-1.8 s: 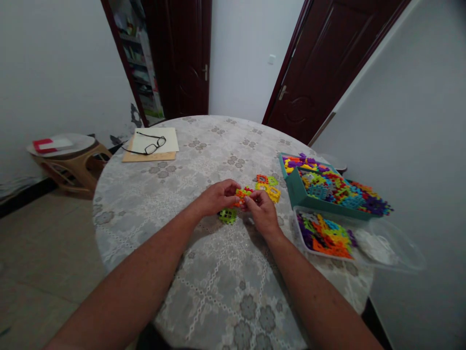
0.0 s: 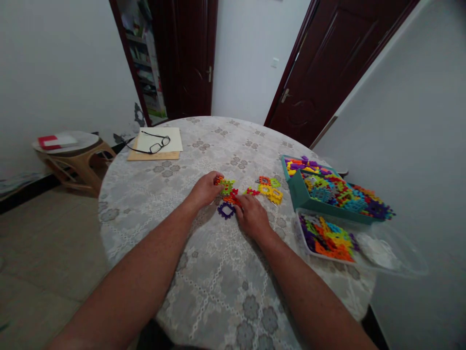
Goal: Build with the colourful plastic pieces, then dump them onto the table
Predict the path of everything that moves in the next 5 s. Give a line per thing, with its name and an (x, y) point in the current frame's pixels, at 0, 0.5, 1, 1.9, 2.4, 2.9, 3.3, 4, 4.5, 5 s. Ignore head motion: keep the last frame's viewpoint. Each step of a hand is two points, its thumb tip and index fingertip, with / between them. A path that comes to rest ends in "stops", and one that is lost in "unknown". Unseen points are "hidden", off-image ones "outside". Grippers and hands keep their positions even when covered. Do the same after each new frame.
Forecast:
red and orange plastic pieces: (232, 198) (234, 204) (236, 206) (234, 205) (242, 206) (319, 226) (322, 235) stops
lime green square piece: (226, 187) (229, 190) (235, 195) (230, 191) stops
orange and yellow stacked pieces: (218, 180) (221, 182) (227, 189) (223, 183) (224, 183) (225, 186) hidden hidden hidden hidden
red and green triangle pieces: (252, 193) (252, 193) (252, 193) (252, 193) (252, 193) (252, 193) (252, 193) (248, 195) (253, 200) (254, 205)
left hand: (221, 187)/(224, 181) (225, 192)/(228, 185) (229, 196)/(233, 190) (226, 192)/(229, 186) (229, 192)/(229, 184) (227, 194)/(231, 188) (227, 199)/(232, 193) (227, 199)/(231, 197) (226, 196)/(228, 194) (229, 195)/(226, 195)
right hand: (237, 207)/(233, 200) (245, 215)/(240, 212) (241, 211)/(240, 203) (238, 210)/(238, 202) (245, 212)/(244, 206) (329, 229)/(327, 220) (271, 203)/(267, 196) (250, 198)/(249, 189) (252, 204)/(258, 198) (256, 212)/(260, 209)

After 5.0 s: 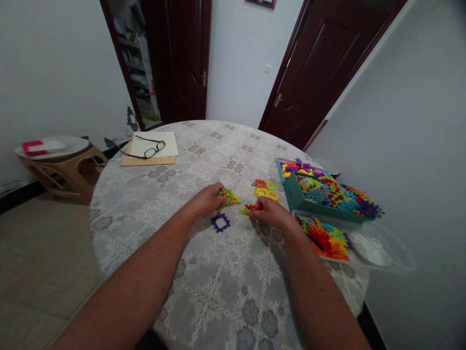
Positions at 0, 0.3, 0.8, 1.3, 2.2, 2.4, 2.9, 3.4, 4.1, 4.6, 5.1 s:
purple square frame piece: (221, 223) (221, 223) (221, 223) (221, 223) (221, 223) (221, 223) (221, 223) (221, 223) (223, 222) (336, 190) (334, 193)
lime green square piece: (229, 196) (228, 195) (231, 191) (234, 194) (238, 195) (238, 194) (329, 176) (334, 186) hidden hidden hidden
orange and yellow stacked pieces: hidden hidden (228, 201) (228, 200) (228, 197) (229, 196) (228, 196) (227, 196) (227, 193) (234, 202) (238, 204)
red and green triangle pieces: (252, 208) (241, 205) (234, 201) hidden hidden hidden (231, 194) (231, 194) (231, 193) (239, 200) (241, 203)
left hand: (226, 199)/(223, 199) (228, 198)/(224, 201) (231, 188)/(224, 198) (233, 190)/(230, 200) (230, 206)/(236, 194) (230, 202)/(235, 191) (225, 201)/(231, 191) (223, 201)/(228, 196) (223, 198)/(229, 190) (230, 205)/(236, 200) (231, 208)/(238, 199)
right hand: (253, 215)/(258, 212) (246, 211)/(247, 210) (239, 206)/(237, 201) (236, 203)/(236, 185) (237, 205)/(239, 185) (238, 205)/(240, 185) (327, 182)/(335, 166) (330, 191)/(330, 180) (224, 229)/(225, 216) (332, 192)/(343, 185) (245, 212)/(245, 199)

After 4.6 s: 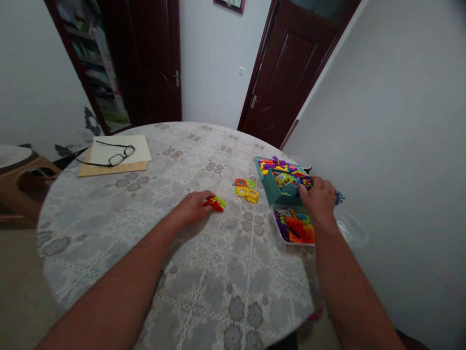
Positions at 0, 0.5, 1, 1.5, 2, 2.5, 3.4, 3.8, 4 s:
orange and yellow stacked pieces: (214, 204) (218, 206) (222, 208) (299, 205) (297, 210) stops
red and green triangle pieces: (219, 202) (222, 205) (224, 207) (300, 203) hidden hidden hidden hidden hidden
yellow square frame piece: (252, 196) (252, 196) (252, 196) (252, 196) (252, 196) (241, 201) (219, 212) (224, 210) (225, 213)
orange square frame piece: (240, 183) (240, 183) (240, 183) (240, 183) (240, 183) (240, 183) (213, 208) (218, 210) (219, 210)
lime green square frame piece: (250, 184) (250, 184) (250, 184) (250, 184) (250, 184) hidden hidden (220, 204) hidden
left hand: (210, 207)/(217, 203) (212, 210)/(219, 201) (219, 214)/(221, 199) (215, 212)/(219, 204) (214, 212)/(220, 205) (210, 207)/(215, 201) (212, 221)/(220, 208) (210, 219)/(221, 203) (208, 217)/(214, 211)
right hand: (302, 185)/(311, 178) (226, 213)/(225, 200) (225, 215)/(226, 210) (304, 210)/(299, 205) (260, 209)/(257, 199) (236, 184)/(244, 184) (219, 216)/(220, 210) (226, 211)/(228, 209) (232, 205)/(234, 205)

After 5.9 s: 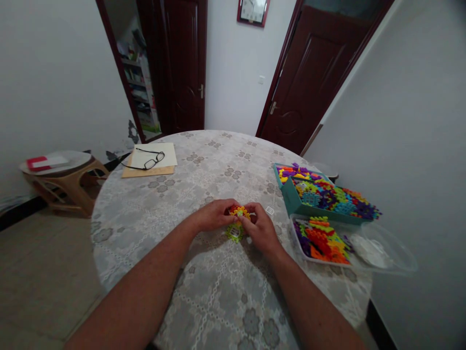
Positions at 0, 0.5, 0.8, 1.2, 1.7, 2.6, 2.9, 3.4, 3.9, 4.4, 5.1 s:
yellow square frame piece: (240, 211) (232, 204) (235, 210) (239, 213) (300, 212) (337, 197) (346, 193) (348, 194) stops
orange square frame piece: (234, 210) (227, 202) (232, 207) (236, 212) (296, 214) hidden hidden hidden hidden hidden hidden
solid yellow square piece: hidden (251, 222) (253, 217) (255, 219) (258, 222) (258, 222) (258, 222) (258, 222) (258, 222) (254, 222) (243, 213)
lime green square frame piece: hidden (241, 215) (241, 215) (241, 214) (241, 213) (240, 212) (240, 212) (240, 212) (239, 212) (228, 200) (221, 193)
lime green piece with white window: (234, 231) (234, 231) (234, 231) (234, 231) (234, 231) (234, 219) (233, 215) (232, 214) (233, 207) (240, 214) (239, 213)
left hand: (237, 219)/(240, 213) (231, 208)/(231, 207) (231, 213)/(237, 207) (237, 218)/(244, 213) (231, 234)/(240, 219) (229, 223)/(232, 213) (229, 220)/(231, 211) (227, 218)/(231, 208) (226, 211)/(232, 198) (222, 204)/(232, 193) (221, 194)/(221, 198)
right hand: (243, 215)/(245, 208) (250, 227)/(248, 218) (255, 215)/(253, 209) (241, 221)/(238, 218) (302, 214)/(297, 206) unknown

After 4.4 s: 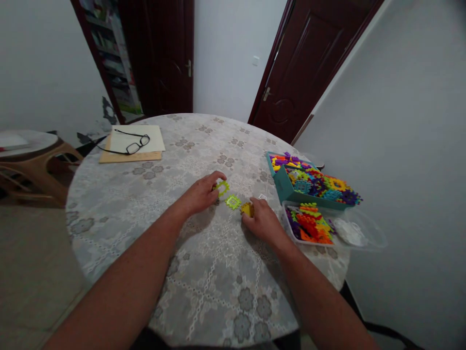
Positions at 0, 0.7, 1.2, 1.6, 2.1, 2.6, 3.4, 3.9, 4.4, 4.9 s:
solid yellow square piece: (247, 209) (236, 201) (229, 197) (235, 197) (284, 174) (326, 169) hidden hidden hidden hidden
lime green square frame piece: (222, 188) (214, 181) (222, 190) (230, 197) (279, 173) (318, 171) hidden hidden hidden hidden
lime green piece with white window: (233, 202) (232, 201) (224, 197) (228, 200) (277, 176) (317, 173) hidden hidden hidden hidden
small white window insert: (264, 196) (264, 196) (264, 196) (264, 196) (264, 196) (264, 196) (264, 196) hidden hidden (319, 202)
left hand: (215, 192)/(225, 181) (214, 181)/(214, 185) (220, 189)/(223, 192) (227, 198)/(232, 194) (225, 185)/(223, 182) (217, 205)/(219, 190) (215, 204)/(219, 195) (213, 202)/(221, 190) (217, 202)/(226, 192) (220, 200)/(226, 192)
right hand: (245, 213)/(247, 200) (232, 207)/(235, 193) (230, 202)/(227, 193) (231, 201)/(231, 194) (283, 175)/(282, 171) (328, 169)/(329, 170) (279, 187)/(274, 184) (259, 200)/(256, 197) (259, 203)/(259, 194) (321, 204)/(314, 203)

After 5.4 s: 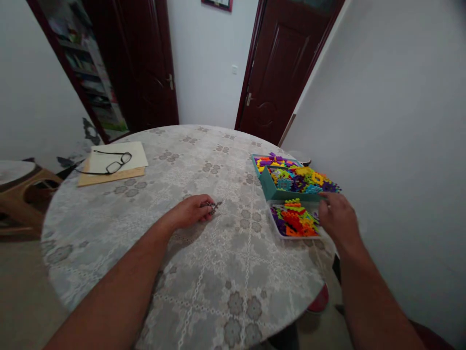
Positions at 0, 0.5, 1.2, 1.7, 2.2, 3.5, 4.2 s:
grey plastic piece: (214, 205) (221, 215) (224, 221) (222, 228) (220, 229) (221, 226) (233, 216)
left hand: (215, 211)/(213, 211) (224, 214)/(215, 226) (224, 219)/(220, 226) (222, 225)/(222, 229) (219, 227)/(218, 229) (218, 227)/(217, 228) (217, 218)/(220, 216)
right hand: (323, 202)/(316, 195) (222, 230)/(219, 209) (227, 225)/(224, 229) (226, 234)/(220, 235) (224, 234)/(222, 238) (224, 232)/(221, 236) (249, 221)/(242, 217)

